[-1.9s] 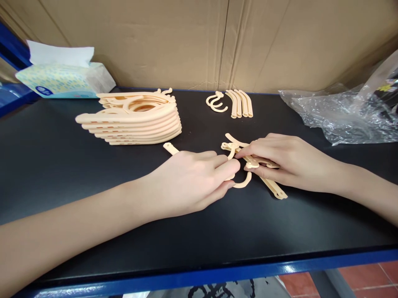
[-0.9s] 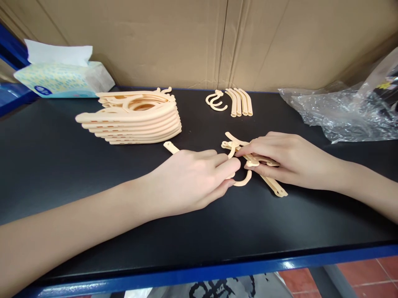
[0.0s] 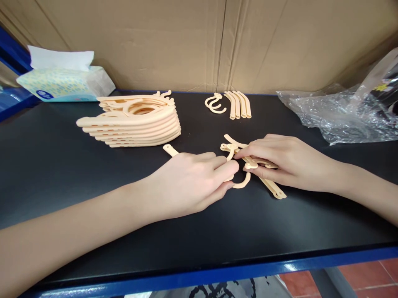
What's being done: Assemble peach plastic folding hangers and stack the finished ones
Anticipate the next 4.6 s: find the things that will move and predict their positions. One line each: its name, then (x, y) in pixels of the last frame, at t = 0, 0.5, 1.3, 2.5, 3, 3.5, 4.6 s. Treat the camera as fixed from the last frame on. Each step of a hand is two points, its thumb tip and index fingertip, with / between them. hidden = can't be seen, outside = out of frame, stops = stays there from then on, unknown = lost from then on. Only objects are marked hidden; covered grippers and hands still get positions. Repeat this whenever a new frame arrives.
peach plastic hanger hook: (263, 162) (263, 162) (263, 162) (264, 162) (263, 162) (263, 159) (261, 153)
right hand: (246, 167)/(238, 163) (247, 169)/(239, 164) (247, 168)/(239, 164) (249, 169)/(240, 163) (247, 170)/(242, 165) (247, 168)/(241, 164) (248, 160)/(237, 149)

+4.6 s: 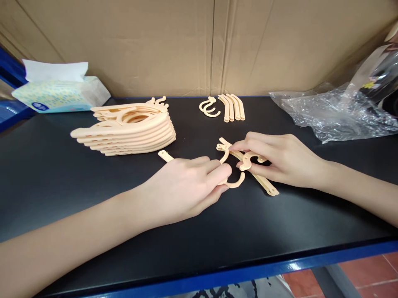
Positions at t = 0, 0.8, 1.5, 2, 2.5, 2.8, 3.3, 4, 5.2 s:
peach plastic hanger arm: (192, 172) (192, 170) (192, 173) (193, 173) (199, 175) (194, 173) (195, 174) (191, 174) (190, 175)
peach plastic hanger hook: (254, 156) (253, 153) (265, 148) (256, 148) (256, 141) (253, 142) (251, 149) (264, 132) (262, 137)
left hand: (223, 182)/(218, 182) (220, 182)/(217, 182) (225, 181)/(219, 182) (225, 181)/(216, 183) (239, 190)/(223, 191) (234, 181)/(221, 181) (231, 176)/(218, 180) (226, 177)/(214, 183) (225, 177)/(214, 183)
right hand: (241, 163)/(231, 152) (243, 163)/(232, 157) (248, 154)/(237, 154) (245, 154)/(233, 148) (249, 163)/(228, 156) (246, 167)/(230, 158) (244, 165)/(233, 157) (253, 141)/(244, 137) (251, 140)/(238, 135)

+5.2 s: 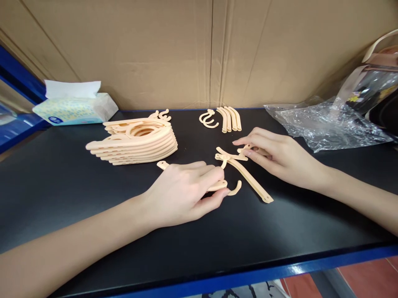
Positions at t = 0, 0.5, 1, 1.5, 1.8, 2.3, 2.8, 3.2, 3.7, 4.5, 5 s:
peach plastic hanger arm: (192, 183) (191, 182) (192, 181) (194, 182) (200, 179) (201, 173) (202, 171) (204, 170) (201, 170) (195, 166) (195, 165)
peach plastic hanger hook: (227, 189) (226, 201) (228, 207) (253, 140) (246, 147) (241, 147) (244, 153) stops
peach plastic hanger hook: (255, 149) (250, 150) (244, 150) stops
left hand: (223, 184)/(213, 190) (226, 185)/(215, 189) (225, 182)/(214, 186) (220, 183)/(216, 190) (229, 189)/(220, 191) (231, 186)/(228, 181) (232, 185)/(230, 180) (232, 189)/(229, 184) (231, 185)/(228, 182) (227, 180)/(223, 178) (226, 179)/(222, 176)
right hand: (247, 151)/(235, 146) (238, 174)/(219, 165) (240, 181)/(236, 182) (240, 164)/(244, 170) (236, 171)/(239, 171) (237, 167)/(242, 162) (241, 176)/(247, 168) (242, 174)/(251, 164) (238, 174)/(245, 165) (234, 169)/(245, 162) (232, 170)/(245, 164)

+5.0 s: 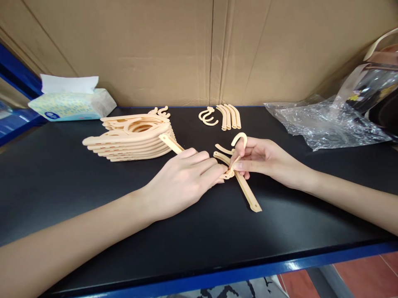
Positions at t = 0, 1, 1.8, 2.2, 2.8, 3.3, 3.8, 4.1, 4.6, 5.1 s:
peach plastic hanger arm: (193, 162) (181, 181) (184, 194) stops
peach plastic hanger hook: (241, 149) (231, 133) (230, 147) (227, 142) (221, 144) (219, 142) (223, 145) (224, 145) (225, 148) (228, 150)
peach plastic hanger arm: (242, 180) (242, 180) (254, 175) (254, 174) (253, 172) (252, 174) (251, 174) stops
left hand: (225, 176)/(220, 174) (214, 172)/(219, 173) (228, 180)/(228, 183) (225, 170)/(228, 172) (231, 169)/(228, 176) (225, 165)/(226, 172) (225, 166)/(230, 165) (227, 167)/(230, 169) (227, 172)/(227, 178) (231, 175)/(228, 180)
right hand: (230, 167)/(244, 161) (236, 169)/(235, 166) (244, 164)/(241, 169) (236, 170)/(242, 171) (236, 175)/(231, 170) (237, 178)/(243, 176) (236, 180)/(244, 175) stops

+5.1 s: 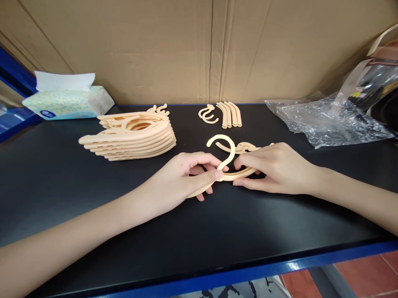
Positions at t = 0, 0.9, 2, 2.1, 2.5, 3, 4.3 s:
peach plastic hanger arm: (183, 193) (182, 188) (182, 184) (183, 184) (179, 184) stops
peach plastic hanger hook: (229, 148) (237, 149) (239, 152) (239, 152) (234, 148) stops
left hand: (233, 174)/(229, 179) (230, 178)/(230, 184) (230, 182)/(227, 187) (230, 184)/(227, 187) (231, 182)/(225, 184) (233, 179)/(227, 181) (234, 175)/(228, 183)
right hand: (236, 179)/(243, 172) (236, 181)/(235, 170) (236, 183)/(235, 169) (236, 182)/(235, 169) (235, 184)/(239, 171) (236, 182)/(241, 172) (234, 184)/(248, 177)

